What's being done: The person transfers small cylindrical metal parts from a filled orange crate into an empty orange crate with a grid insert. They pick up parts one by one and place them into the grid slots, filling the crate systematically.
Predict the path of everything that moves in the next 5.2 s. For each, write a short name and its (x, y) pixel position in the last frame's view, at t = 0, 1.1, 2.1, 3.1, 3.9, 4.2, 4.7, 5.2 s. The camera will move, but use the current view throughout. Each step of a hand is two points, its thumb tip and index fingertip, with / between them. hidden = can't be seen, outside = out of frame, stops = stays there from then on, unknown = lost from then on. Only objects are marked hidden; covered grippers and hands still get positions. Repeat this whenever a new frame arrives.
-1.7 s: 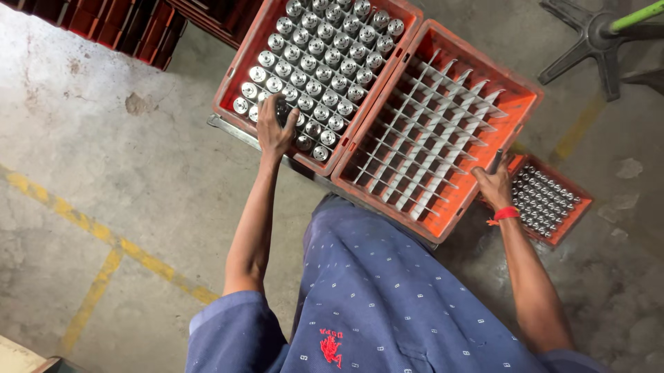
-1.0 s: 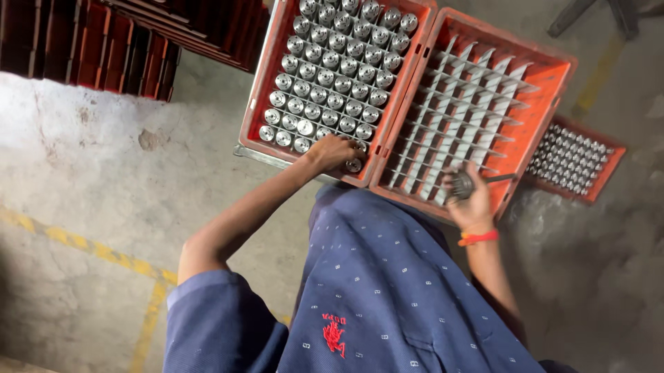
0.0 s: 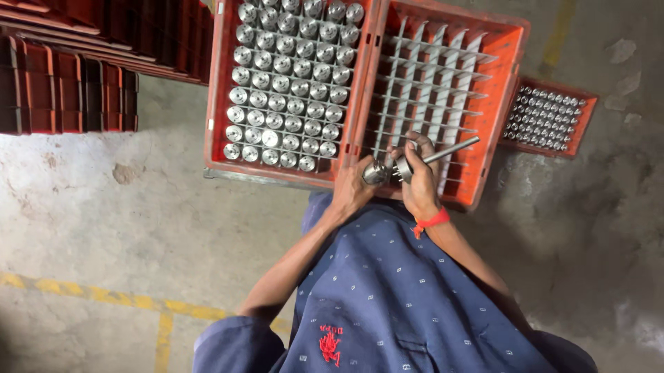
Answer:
metal pin gauge with long handle: (420, 161) (473, 165) (438, 152) (439, 165) (425, 173) (433, 178) (436, 156) (450, 159)
silver metal cylinder: (375, 174) (363, 165) stops
silver metal cylinder: (328, 149) (328, 149) (391, 175) (371, 149) stops
silver metal cylinder: (331, 132) (331, 132) (331, 132) (331, 132) (328, 121) (307, 116) (397, 175) (391, 173)
left hand: (380, 182)/(375, 170) (346, 164)/(350, 154) (400, 184)/(396, 170) (359, 178)/(373, 151) (336, 128)/(323, 109) (324, 135)/(317, 109) (411, 185)/(401, 166) (396, 191)/(393, 160)
right hand: (408, 147)/(407, 139) (473, 143)/(459, 146) (424, 141)/(424, 134) (428, 149)/(428, 142) (414, 158)/(412, 151) (421, 165)/(419, 158) (424, 141)/(423, 136) (437, 145)/(435, 138)

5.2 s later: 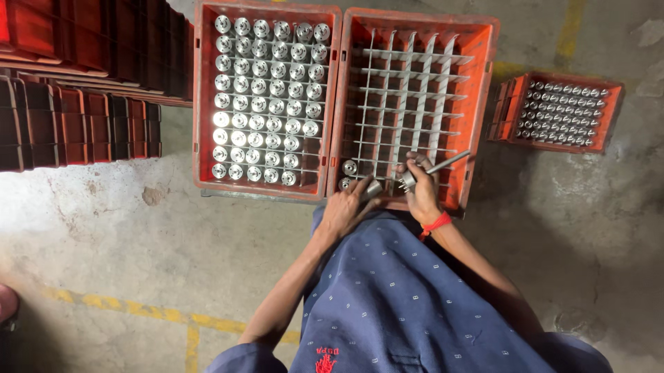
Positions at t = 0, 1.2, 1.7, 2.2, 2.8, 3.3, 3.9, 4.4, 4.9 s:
metal pin gauge with long handle: (423, 173) (404, 183) (412, 178) (438, 164) (404, 178) (409, 181) (429, 176) (424, 172) (435, 174)
silver metal cylinder: (371, 189) (359, 183) stops
silver metal cylinder: (292, 161) (296, 156) (388, 192) (364, 167) stops
silver metal cylinder: (288, 178) (288, 178) (288, 178) (288, 178) (266, 170) (273, 155) (394, 190) (397, 191) (375, 184)
left hand: (373, 207)/(369, 178) (314, 152)/(311, 148) (397, 204)/(388, 184) (353, 189)/(362, 164) (288, 171)/(276, 162) (286, 163)/(281, 145) (401, 202)/(395, 181) (408, 206)/(398, 190) (348, 197)/(359, 184)
right hand: (409, 160)/(407, 153) (390, 171)/(388, 163) (394, 164)/(392, 160) (424, 150)/(423, 143) (392, 166)/(390, 159) (395, 171)/(392, 165) (414, 162)/(413, 157) (406, 163)/(403, 156) (428, 157)/(424, 153)

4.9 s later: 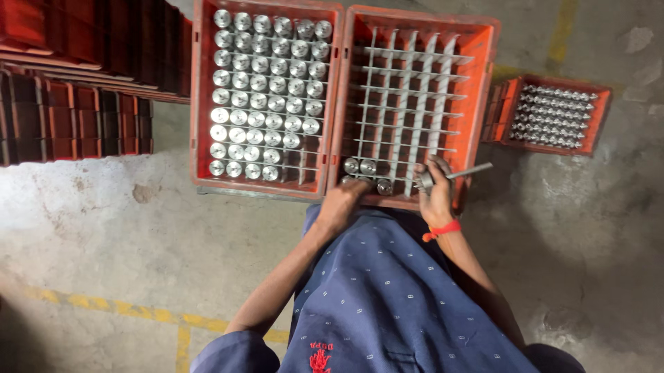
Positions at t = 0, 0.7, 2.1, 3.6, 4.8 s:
metal pin gauge with long handle: (442, 177) (420, 187) (445, 185) (428, 173) (441, 181)
silver metal cylinder: (292, 141) (278, 144) (382, 166) stops
silver metal cylinder: (310, 126) (310, 126) (310, 126) (400, 193) (397, 183)
left hand: (356, 199)/(367, 186) (286, 159)/(284, 137) (355, 182)/(362, 163) (412, 210)/(400, 191) (298, 146)/(298, 128)
right hand: (435, 160)/(431, 157) (411, 173)/(401, 173) (433, 168)/(432, 164) (410, 165)/(407, 159) (430, 163)/(430, 158)

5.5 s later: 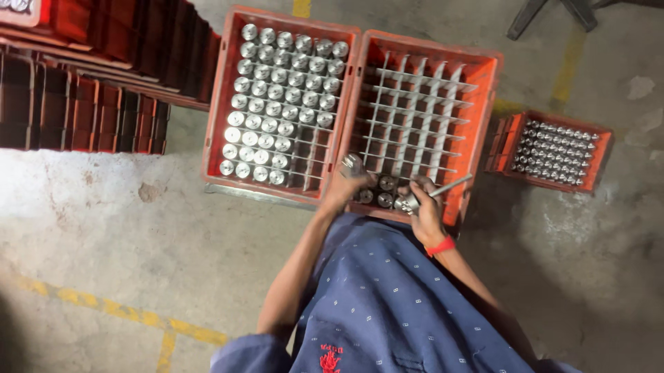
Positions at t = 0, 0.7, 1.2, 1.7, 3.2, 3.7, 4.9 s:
metal pin gauge with long handle: (425, 196) (464, 188) (456, 197) (433, 198) (464, 193) (427, 186) (473, 188)
silver metal cylinder: (352, 165) (412, 206) (401, 179) stops
silver metal cylinder: (279, 161) (279, 161) (279, 161) (264, 158) (418, 201) stops
silver metal cylinder: (277, 177) (277, 177) (277, 177) (277, 177) (277, 177) (259, 149) (416, 206)
left hand: (371, 177)/(365, 168) (419, 221)/(408, 198) (342, 177)/(340, 173) (276, 166)/(260, 153) (344, 189)/(350, 175) (280, 175)/(265, 155) (425, 218)/(420, 194)
right hand: (414, 183)/(413, 177) (449, 173)/(448, 169) (443, 181)/(442, 176) (418, 185)/(417, 179) (451, 178)/(451, 172) (415, 172)/(414, 166) (461, 171)/(460, 165)

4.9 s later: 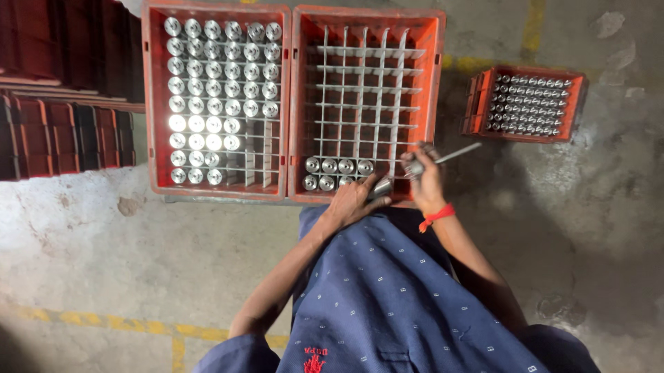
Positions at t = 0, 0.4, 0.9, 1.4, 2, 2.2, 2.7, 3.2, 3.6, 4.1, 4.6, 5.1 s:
metal pin gauge with long handle: (432, 163) (436, 167) (389, 163) (367, 168) (404, 168) (438, 157) (423, 160) (394, 169) (370, 159) (405, 170) (428, 168) (412, 170)
silver metal cylinder: (381, 188) (398, 182) stops
silver metal cylinder: (212, 159) (212, 159) (206, 151) (297, 156) (378, 190) (379, 171) (377, 163) stops
silver metal cylinder: (215, 176) (215, 176) (215, 176) (215, 176) (215, 176) (215, 176) (215, 176) (172, 180) (326, 174) (376, 190) (305, 140) (299, 142)
silver metal cylinder: (231, 142) (231, 142) (231, 142) (231, 142) (231, 142) (231, 142) (231, 142) (231, 142) (231, 142) (231, 142) (231, 142) (219, 135)
left hand: (387, 201)/(381, 176) (336, 188)/(341, 172) (215, 154)/(194, 141) (308, 163)/(303, 160) (388, 207)/(382, 189) (372, 189)/(375, 160) (265, 175)/(258, 150) (185, 181)/(167, 177) (333, 182)/(326, 163) (388, 208)/(384, 194) (304, 157)/(306, 133) (223, 136)/(202, 122)
right hand: (417, 147)/(416, 141) (424, 151)/(424, 145) (375, 153)/(373, 147) (351, 159)/(348, 152) (387, 157)/(384, 152) (425, 140)/(424, 134) (411, 145)/(412, 140) (380, 158)/(377, 152) (354, 149)/(351, 143) (389, 160)/(388, 154) (411, 156)/(412, 150) (402, 154)/(403, 149)

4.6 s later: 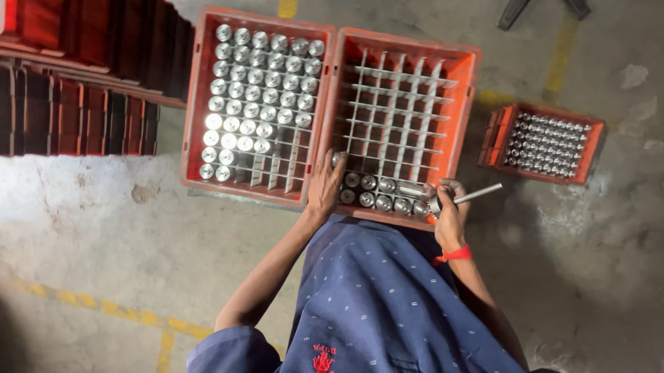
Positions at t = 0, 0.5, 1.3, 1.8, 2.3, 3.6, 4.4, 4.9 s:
metal pin gauge with long handle: (454, 201) (440, 201) (402, 187) (444, 202) (479, 205) (390, 193) (452, 188) (412, 198)
silver metal cylinder: (262, 146) (257, 144) (370, 201) (408, 213) (420, 193) stops
silver metal cylinder: (265, 130) (265, 130) (265, 130) (265, 130) (265, 130) (364, 208) (349, 167) (346, 160)
left hand: (335, 175)/(341, 153) (263, 147)/(247, 132) (370, 213)/(367, 194) (414, 232)/(410, 206) (379, 203)/(386, 187) (369, 223)/(368, 207) (342, 186)/(352, 161) (244, 148)/(237, 130)
right hand: (439, 188)/(441, 182) (432, 184)/(433, 180) (389, 171)/(390, 165) (432, 187)/(433, 179) (470, 189)/(474, 181) (376, 179)/(375, 172) (440, 171)/(443, 163) (400, 183)/(401, 175)

